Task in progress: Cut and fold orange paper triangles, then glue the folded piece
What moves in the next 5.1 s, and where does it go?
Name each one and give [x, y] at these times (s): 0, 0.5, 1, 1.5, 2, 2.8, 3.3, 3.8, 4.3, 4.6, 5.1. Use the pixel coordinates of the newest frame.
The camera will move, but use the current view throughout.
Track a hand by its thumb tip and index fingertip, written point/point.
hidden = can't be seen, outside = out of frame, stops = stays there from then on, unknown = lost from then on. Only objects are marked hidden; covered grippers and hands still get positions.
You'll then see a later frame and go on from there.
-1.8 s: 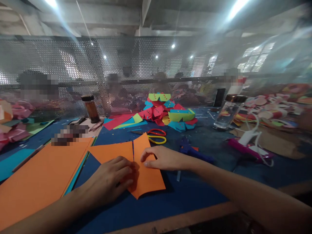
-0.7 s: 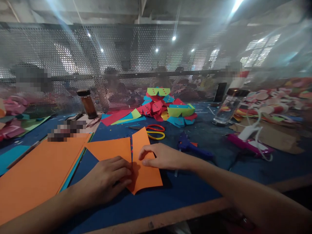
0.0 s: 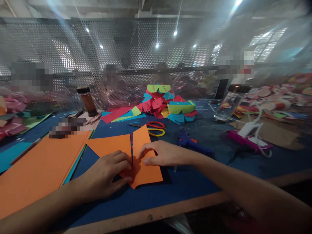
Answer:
orange paper rectangle: [146, 158] [146, 158] [146, 158] [146, 158] [147, 158] [146, 157] [147, 159] [147, 159] [145, 156] [144, 137] [115, 110]
left hand: [130, 177]/[131, 177] [130, 178]/[130, 175] [132, 181]/[131, 176] [132, 181]/[131, 175] [133, 182]/[131, 176] [132, 182]/[130, 175] [133, 183]/[131, 175] [131, 171]/[132, 173] [131, 172]/[132, 175] [131, 171]/[132, 173] [130, 170]/[132, 172]
right hand: [145, 163]/[139, 159] [148, 167]/[141, 165] [149, 170]/[141, 166] [150, 170]/[143, 167] [152, 170]/[145, 169] [153, 170]/[145, 171] [154, 169]/[146, 171] [152, 168]/[146, 170] [150, 163]/[144, 164] [146, 143]/[144, 144] [119, 105]/[117, 105]

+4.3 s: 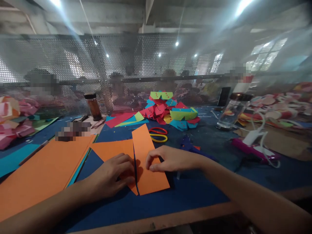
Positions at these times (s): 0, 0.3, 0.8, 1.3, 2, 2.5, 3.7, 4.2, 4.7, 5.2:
orange paper triangle: [120, 154] [120, 154] [120, 154] [120, 154] [122, 156] [121, 156] [120, 157] [132, 142] [136, 135] [134, 132]
orange paper rectangle: [148, 161] [148, 142] [122, 116] [127, 113] [125, 116] stops
left hand: [134, 177]/[135, 179] [133, 176]/[134, 178] [133, 174]/[135, 176] [133, 172]/[135, 177] [119, 150]/[121, 153] [120, 151]/[123, 153] [122, 153]/[124, 157] [120, 147]/[122, 148] [112, 138]/[113, 139] [103, 129]/[103, 129]
right hand: [153, 168]/[147, 169] [149, 148]/[147, 149] [123, 110]/[122, 111] [119, 117]/[121, 115] [130, 194]/[123, 167] [136, 186]/[124, 178] [137, 177]/[137, 176] [146, 135]/[149, 138] [160, 115]/[164, 120] [163, 112]/[166, 118]

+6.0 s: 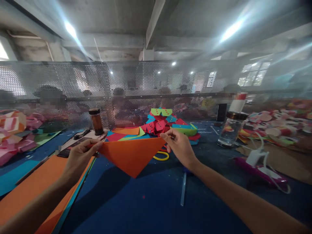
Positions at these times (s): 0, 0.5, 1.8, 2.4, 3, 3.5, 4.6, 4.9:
orange paper triangle: [133, 153] [129, 162] [131, 175] stops
blue paper rectangle: [128, 137] [128, 137] [128, 137] [128, 137] [128, 137] [128, 137] [128, 137] [127, 129]
left hand: [103, 142]/[103, 144] [103, 142]/[103, 157] [119, 164]/[122, 159] [124, 142]/[126, 139] stops
right hand: [161, 133]/[165, 138] [155, 147]/[158, 158] [152, 154]/[156, 163] [143, 137]/[144, 138] [136, 137]/[134, 135] [133, 136]/[131, 134] [130, 134]/[130, 134] [133, 122]/[132, 122]

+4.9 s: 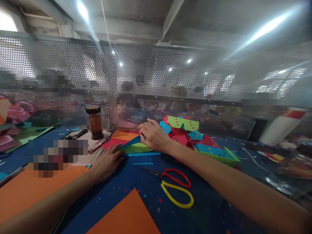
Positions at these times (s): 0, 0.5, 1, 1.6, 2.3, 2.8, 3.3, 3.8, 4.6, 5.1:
blue paper rectangle: [132, 142] [134, 133] [139, 147] [134, 146] [121, 145] [140, 150] stops
red and yellow scissors: [166, 183] [166, 183] [166, 183] [166, 183] [189, 184] [207, 196] [200, 196] [200, 198] stops
thin blue paper strip: [143, 163] [143, 163] [143, 163] [143, 163] [143, 163] [143, 163] [145, 164] [144, 156] [154, 161] [152, 158]
left hand: [123, 156]/[126, 153] [129, 153]/[130, 144] [134, 153]/[134, 162] [131, 152]/[131, 159] [115, 148]/[116, 153] [132, 154]/[130, 157] [139, 165]/[137, 171] [137, 160]/[135, 162] [149, 168]/[143, 169] [147, 164]/[142, 167]
right hand: [141, 134]/[139, 134] [152, 117]/[150, 120] [152, 132]/[150, 135] [183, 193]/[177, 183] [188, 192]/[189, 183] [201, 208]/[202, 203] [195, 207]/[201, 209] [196, 210]/[201, 211] stops

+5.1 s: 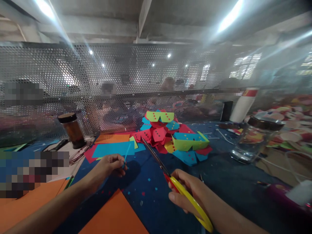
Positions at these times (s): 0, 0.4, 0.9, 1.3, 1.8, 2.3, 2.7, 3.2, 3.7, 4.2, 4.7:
red and yellow scissors: [172, 181] [173, 181] [171, 180] [171, 179] [180, 174] [176, 182] [175, 186] [175, 191] stops
thin blue paper strip: [127, 155] [141, 150] [147, 162] [147, 162] [147, 162] [147, 162] hidden hidden hidden hidden hidden
left hand: [127, 162]/[124, 165] [137, 153]/[135, 154] [128, 148]/[129, 142] [126, 141]/[125, 137] [124, 127]/[123, 128] [127, 143]/[125, 146] [126, 143]/[124, 146] [127, 145]/[125, 149] [128, 147]/[127, 150] [130, 148]/[128, 151] [131, 148]/[127, 152]
right hand: [167, 193]/[172, 193] [168, 194]/[175, 192] [168, 195]/[175, 191] [168, 198]/[170, 189] [177, 194]/[174, 188] [169, 205]/[170, 201] [177, 210]/[175, 207] [169, 199]/[180, 209] [168, 197]/[169, 202] [167, 201]/[174, 211] [167, 201]/[174, 211]

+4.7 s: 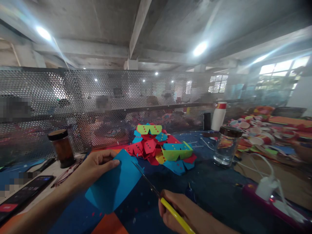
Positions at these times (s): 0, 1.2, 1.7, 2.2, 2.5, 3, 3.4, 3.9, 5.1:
blue paper rectangle: [114, 181] [113, 182] [114, 182] [113, 182] [113, 182] [113, 182] [112, 183] [112, 182] [115, 187]
left hand: [122, 160]/[118, 164] [122, 160]/[119, 165] [122, 160]/[119, 165] [121, 160]/[119, 165] [122, 161]/[120, 166] [121, 161]/[120, 165] [123, 161]/[120, 166] [122, 161]/[121, 165] [126, 166]/[122, 172]
right hand: [156, 210]/[164, 219] [157, 208]/[172, 221] [160, 197]/[175, 219] [160, 194]/[176, 214] [158, 194]/[175, 214] [159, 191]/[177, 211] [157, 186]/[177, 206] [156, 197]/[174, 217] [158, 220]/[167, 226]

